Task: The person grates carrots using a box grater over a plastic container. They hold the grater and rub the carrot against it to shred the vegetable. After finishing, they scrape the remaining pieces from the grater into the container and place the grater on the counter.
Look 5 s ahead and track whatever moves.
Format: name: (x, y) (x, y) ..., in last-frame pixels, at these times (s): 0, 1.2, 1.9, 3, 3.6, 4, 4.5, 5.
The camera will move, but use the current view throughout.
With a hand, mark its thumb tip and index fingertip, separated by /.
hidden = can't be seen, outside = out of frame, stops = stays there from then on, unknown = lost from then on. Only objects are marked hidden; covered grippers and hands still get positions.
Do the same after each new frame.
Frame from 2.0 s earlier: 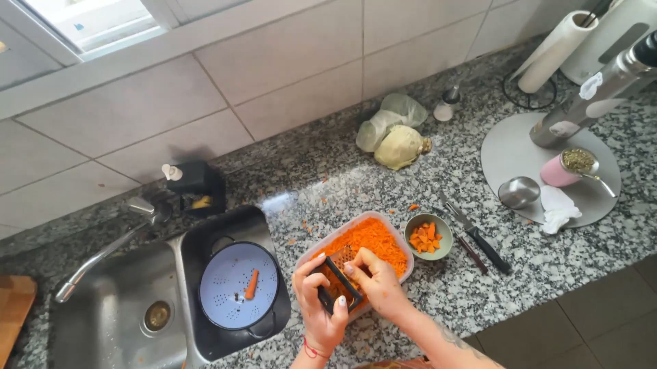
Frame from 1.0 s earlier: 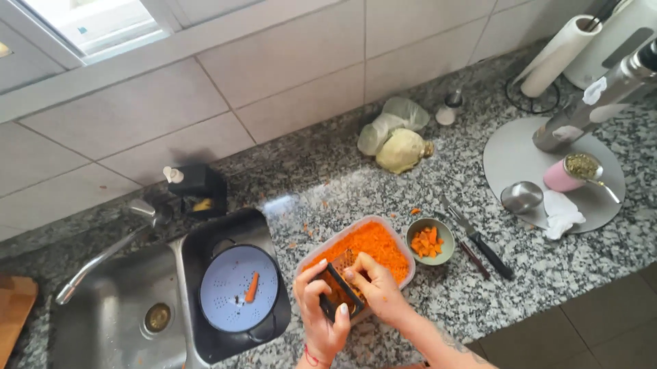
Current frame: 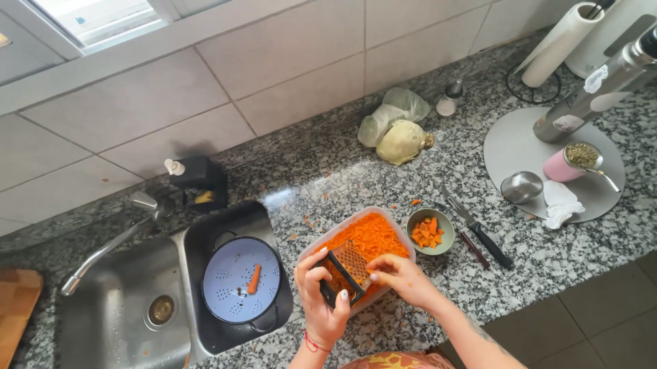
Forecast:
small carrot stub: (370, 275) (351, 259) hidden hidden hidden hidden hidden hidden
peeled carrot: (255, 279) (255, 279) (255, 279) (369, 228) (365, 265) (363, 263) (357, 263) (367, 254)
left hand: (342, 285)/(332, 280) (343, 287)/(333, 280) (221, 276)/(220, 269) (343, 270)/(323, 237) (337, 279)/(332, 276) (333, 280)/(331, 275) (338, 278)/(334, 276) (341, 283)/(332, 280)
right hand: (371, 274)/(367, 270) (349, 254)/(363, 264) (424, 236)/(416, 233) (376, 229)/(375, 234) (363, 253)/(376, 268) (365, 250)/(372, 263) (357, 246)/(370, 260) (364, 243)/(366, 245)

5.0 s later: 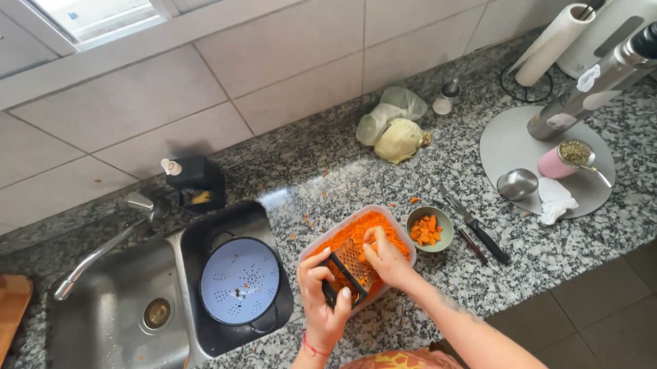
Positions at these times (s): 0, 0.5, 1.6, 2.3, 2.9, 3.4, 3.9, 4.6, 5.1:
metal box grater with black handle: (346, 272) (330, 286) (325, 291) (331, 287) (329, 289) (332, 285) (334, 283) stops
peeled carrot: (365, 254) (360, 254) (340, 269) (346, 248) (346, 259) (358, 268) (353, 271) (354, 270) (357, 266)
left hand: (344, 284)/(335, 280) (335, 314)/(303, 304) (338, 311)/(304, 298) (342, 310)/(307, 297) (342, 313)/(308, 300) (345, 313)/(310, 301) (351, 309)/(316, 297) stops
right hand: (364, 243)/(366, 245) (355, 247)/(364, 257) (337, 254)/(334, 253) (340, 244)/(343, 246) (346, 259)/(344, 258) (351, 270)/(353, 264) (352, 271)/(351, 269) (352, 267)/(353, 269) (351, 262)/(355, 268)

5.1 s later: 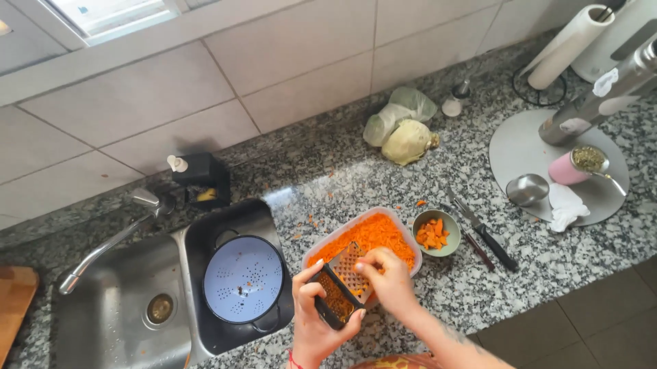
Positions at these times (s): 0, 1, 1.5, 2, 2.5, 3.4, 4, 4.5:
peeled carrot: (361, 268) (353, 265) (352, 268) (350, 269) (348, 272) (350, 261) (364, 263) hidden
right hand: (357, 264)/(361, 270) (353, 260)/(359, 268) (351, 263)/(359, 271) (348, 264)/(355, 271) (347, 269)/(353, 277) (350, 256)/(357, 266) (364, 262)/(365, 263) (391, 248)/(392, 244)

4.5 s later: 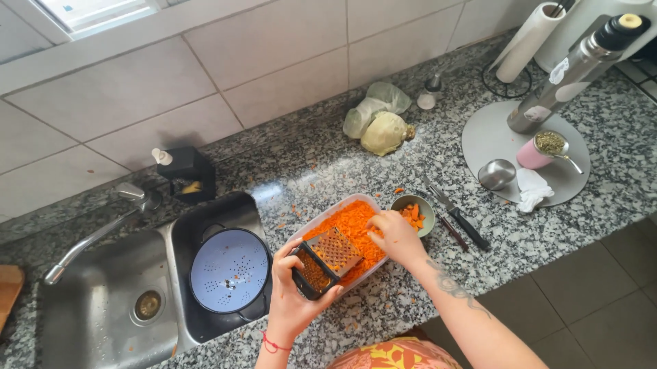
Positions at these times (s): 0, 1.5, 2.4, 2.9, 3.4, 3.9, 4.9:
metal box grater with black handle: (324, 260) (335, 252) (320, 252) (319, 256) (319, 258) (325, 259) (316, 259)
left hand: (338, 284)/(303, 266) (359, 276)/(319, 255) (331, 280)/(291, 264) (329, 283)/(288, 266) (329, 288)/(288, 272) (338, 290)/(300, 275) (325, 293)/(286, 279)
right hand: (367, 232)/(368, 228) (350, 240)/(328, 223) (361, 247)/(352, 224) (364, 249)/(345, 223) (362, 241)/(342, 220) (356, 226)/(337, 220) (377, 243)/(357, 223)

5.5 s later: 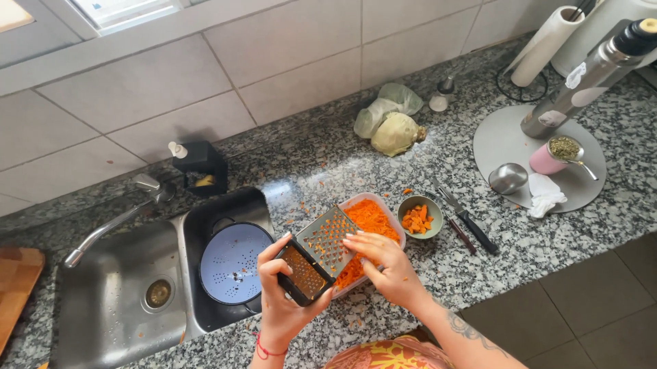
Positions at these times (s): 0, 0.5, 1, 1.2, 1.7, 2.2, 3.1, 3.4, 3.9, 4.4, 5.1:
metal box grater with black handle: (320, 253) (320, 251) (312, 238) (295, 233) (291, 226) (318, 219) (296, 210) (298, 214) (314, 218) (300, 207) (315, 217)
left hand: (330, 288)/(291, 272) (326, 285)/(286, 259) (317, 265)/(303, 251) (266, 239)/(270, 218) (249, 218)/(281, 206) (282, 200)/(306, 198) (260, 197)/(284, 191) (257, 205)/(283, 193) (283, 204)/(304, 200) (273, 191)/(287, 187) (277, 200)/(305, 198)
right hand: (365, 261)/(344, 242) (366, 239)/(361, 231) (362, 242)/(361, 243) (373, 238)/(365, 232) (337, 252)/(324, 240) (317, 236)/(315, 229) (368, 249)/(355, 240) (360, 256)/(350, 235) (317, 252)/(319, 240) (351, 241)/(334, 239) (298, 229)/(298, 236)

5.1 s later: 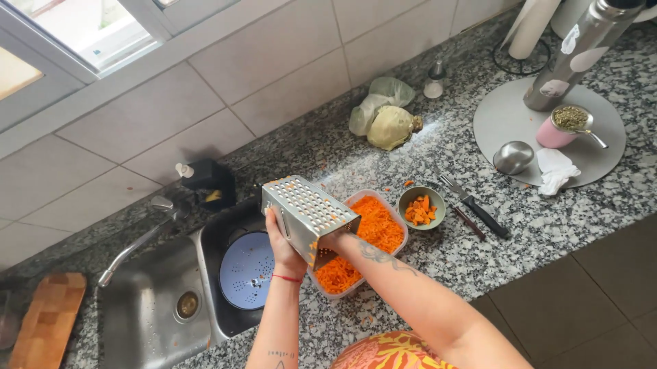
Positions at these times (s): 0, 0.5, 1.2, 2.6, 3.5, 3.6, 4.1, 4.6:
metal box grater with black handle: (308, 217) (308, 206) (282, 210) (292, 222) (303, 204) (289, 202) (292, 204) (302, 203)
left hand: (269, 205)/(298, 200) (275, 189)/(297, 188) (248, 203)/(268, 190) (308, 225)/(246, 223) (281, 213)/(268, 200) (264, 212)/(269, 206) (260, 205)/(277, 213) (273, 199)/(279, 208)
right hand: (293, 231)/(295, 237) (321, 235)/(314, 243) (366, 245)/(361, 239) (363, 257)/(373, 252) (365, 215)/(359, 220) (366, 233)/(365, 231) (319, 240)/(311, 228) (317, 228)/(324, 228)

